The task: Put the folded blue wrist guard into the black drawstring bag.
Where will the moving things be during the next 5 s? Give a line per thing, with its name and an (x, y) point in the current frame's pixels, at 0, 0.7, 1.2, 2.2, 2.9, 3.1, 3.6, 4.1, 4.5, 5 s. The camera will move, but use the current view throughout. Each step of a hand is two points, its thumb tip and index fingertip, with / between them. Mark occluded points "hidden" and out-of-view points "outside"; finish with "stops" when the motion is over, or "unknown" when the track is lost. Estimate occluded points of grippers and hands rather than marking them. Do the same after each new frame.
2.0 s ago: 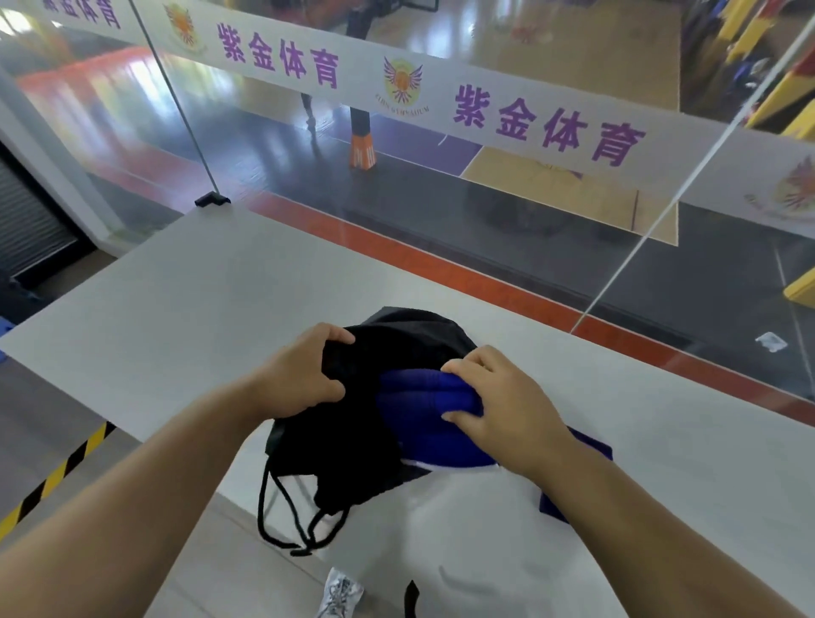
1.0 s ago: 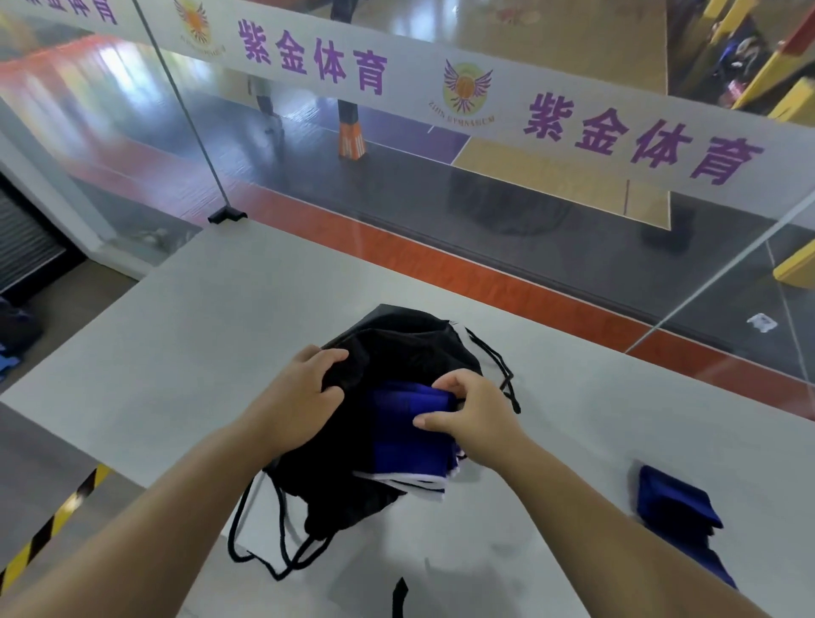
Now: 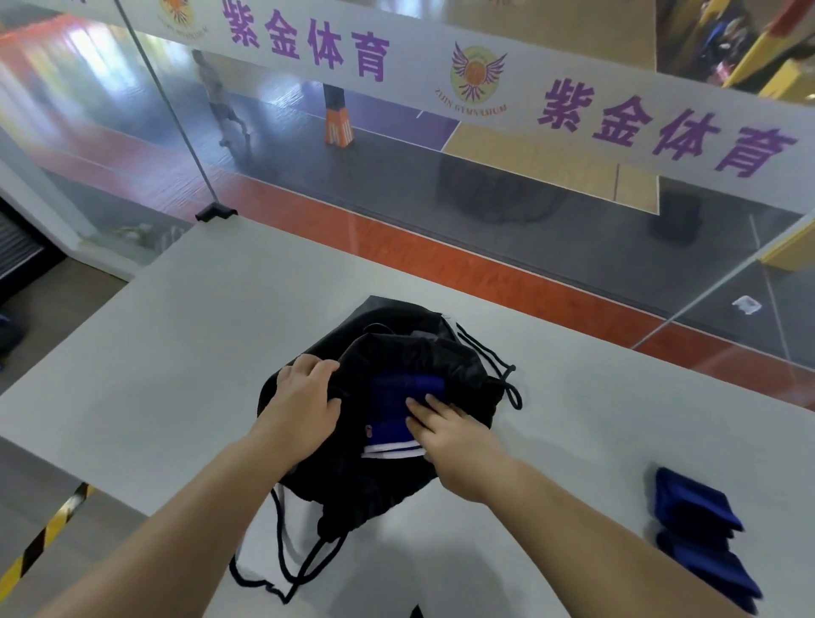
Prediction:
black drawstring bag: (376, 410) (344, 396) (344, 396) (344, 396) (344, 396) (344, 396) (344, 396) (344, 396) (365, 403) (380, 397)
folded blue wrist guard: (695, 505) (695, 505) (695, 505) (701, 513) (711, 539) (743, 532) (744, 545) (599, 492) (423, 447) (341, 419)
folded blue wrist guard: (708, 567) (708, 567) (708, 567) outside outside outside outside (634, 548) (440, 501) (348, 454)
left hand: (336, 394)/(334, 358) (539, 486)/(534, 477) (701, 571)/(689, 541) (727, 497)/(675, 471) (728, 548)/(713, 528) (744, 539)/(749, 525) (732, 559)/(746, 554) (495, 536)/(489, 520) (343, 491)/(324, 437) (271, 436)/(278, 435)
right hand: (432, 447)/(409, 409) (650, 548)/(629, 505) (766, 600)/(734, 558) outside outside outside outside (645, 542)/(631, 517) (446, 499)/(443, 479) (349, 446)/(346, 424)

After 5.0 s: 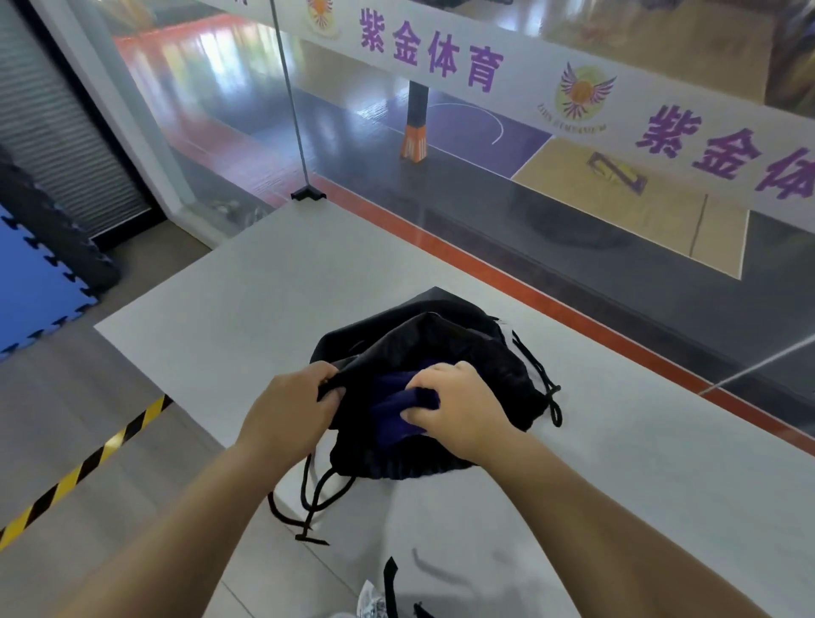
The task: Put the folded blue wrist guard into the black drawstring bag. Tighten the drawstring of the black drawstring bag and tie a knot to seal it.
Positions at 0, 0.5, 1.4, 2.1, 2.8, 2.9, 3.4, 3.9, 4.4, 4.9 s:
black drawstring bag: (427, 385) (411, 386) (418, 410) (538, 466) (546, 420) (563, 388) (611, 394) (648, 434) (617, 415) (661, 428)
folded blue cloth with white trim: (434, 395) (434, 395) (434, 395) (477, 409) hidden hidden hidden hidden hidden hidden
left hand: (339, 382)/(345, 383) (337, 374)/(340, 384) (337, 467)/(319, 434) (408, 423)/(355, 396) (387, 284)/(340, 242) (405, 173)/(350, 155) (485, 142)/(453, 162) outside/(765, 194) (654, 295)/(643, 288) (697, 301)/(665, 297)
right hand: (404, 409)/(403, 390) (384, 402)/(387, 368) (519, 416)/(515, 393) (641, 307)/(693, 345) (752, 207)/(795, 267) outside outside outside outside (709, 317)/(705, 330)

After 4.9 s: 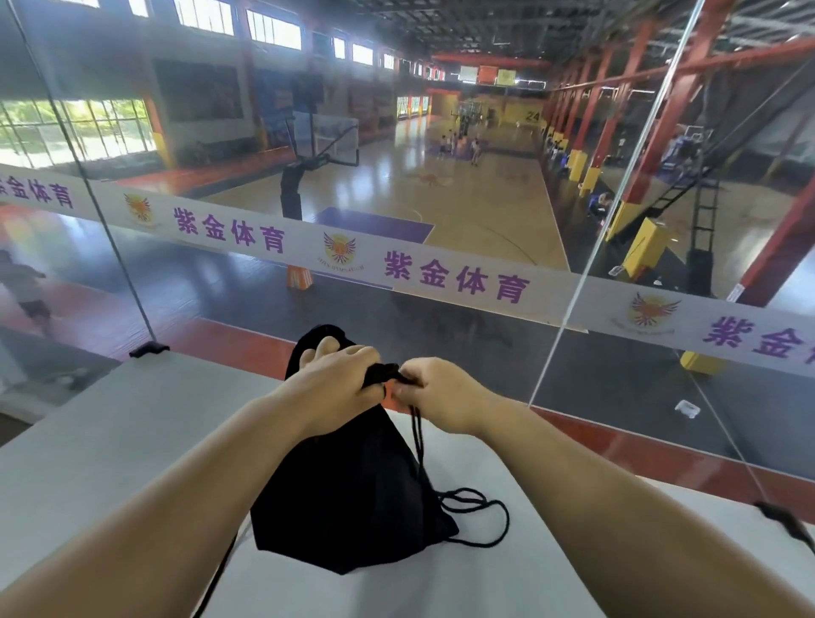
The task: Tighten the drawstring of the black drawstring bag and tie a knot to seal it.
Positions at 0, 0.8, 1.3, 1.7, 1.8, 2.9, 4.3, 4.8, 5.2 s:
black drawstring bag: (346, 471) (345, 480) (348, 483) (349, 487) (352, 487) (329, 490) (334, 494) (371, 478) (388, 480)
left hand: (380, 378)/(367, 379) (365, 384)/(360, 376) (385, 390)/(378, 378) (381, 399)/(383, 384) (387, 400)/(389, 385) (298, 347)/(304, 372) (319, 379)/(323, 387) (256, 360)/(229, 386) (371, 423)/(366, 390)
right hand: (389, 387)/(394, 395) (496, 415)/(501, 422) (396, 395)/(398, 404) (458, 407)/(466, 421) (467, 406)/(475, 423) (291, 414)/(303, 362) (335, 404)/(333, 376) (415, 398)/(407, 380) (397, 404)/(400, 380)

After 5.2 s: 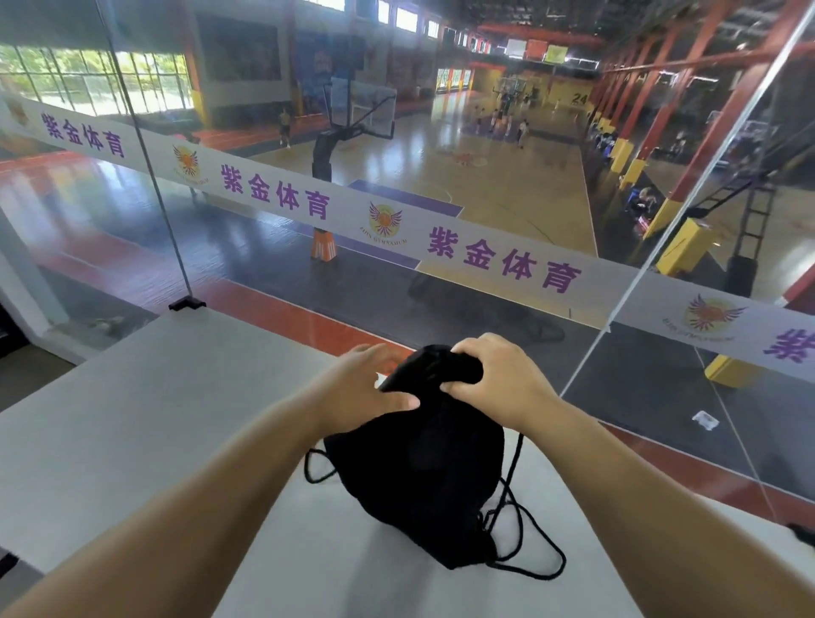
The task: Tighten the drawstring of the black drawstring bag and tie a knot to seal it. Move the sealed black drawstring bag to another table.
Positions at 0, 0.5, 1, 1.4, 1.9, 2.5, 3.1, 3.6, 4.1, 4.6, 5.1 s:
black drawstring bag: (427, 456) (434, 452) (448, 460) (465, 457) (509, 462) (532, 466) (511, 484) (482, 543) hidden hidden hidden
left hand: (416, 398)/(411, 364) (406, 348)/(398, 365) (420, 372)/(410, 382) (462, 351)/(445, 374) (456, 329)/(432, 354) (529, 320)/(552, 315) (452, 380)/(442, 385) (464, 448)/(451, 448) outside unknown
right hand: (442, 383)/(445, 359) (466, 384)/(465, 361) (492, 439)/(517, 363) (544, 399)/(561, 420) (627, 357)/(639, 396) (508, 350)/(501, 316) (534, 361)/(528, 359) (675, 458)/(659, 460) unknown

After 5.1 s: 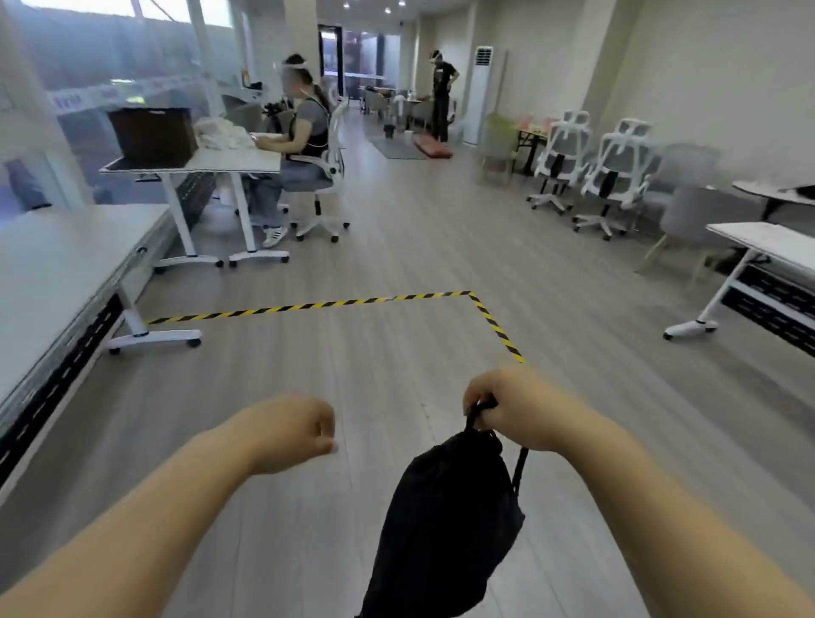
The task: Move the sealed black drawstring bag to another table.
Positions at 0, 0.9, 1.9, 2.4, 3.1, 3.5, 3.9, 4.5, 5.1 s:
black drawstring bag: (443, 529) (732, 388) outside outside outside outside outside outside outside
left hand: (341, 441)/(331, 441) (689, 323)/(680, 322) outside outside outside outside outside outside outside
right hand: (481, 414)/(463, 417) (795, 353)/(792, 354) outside outside outside outside outside outside outside

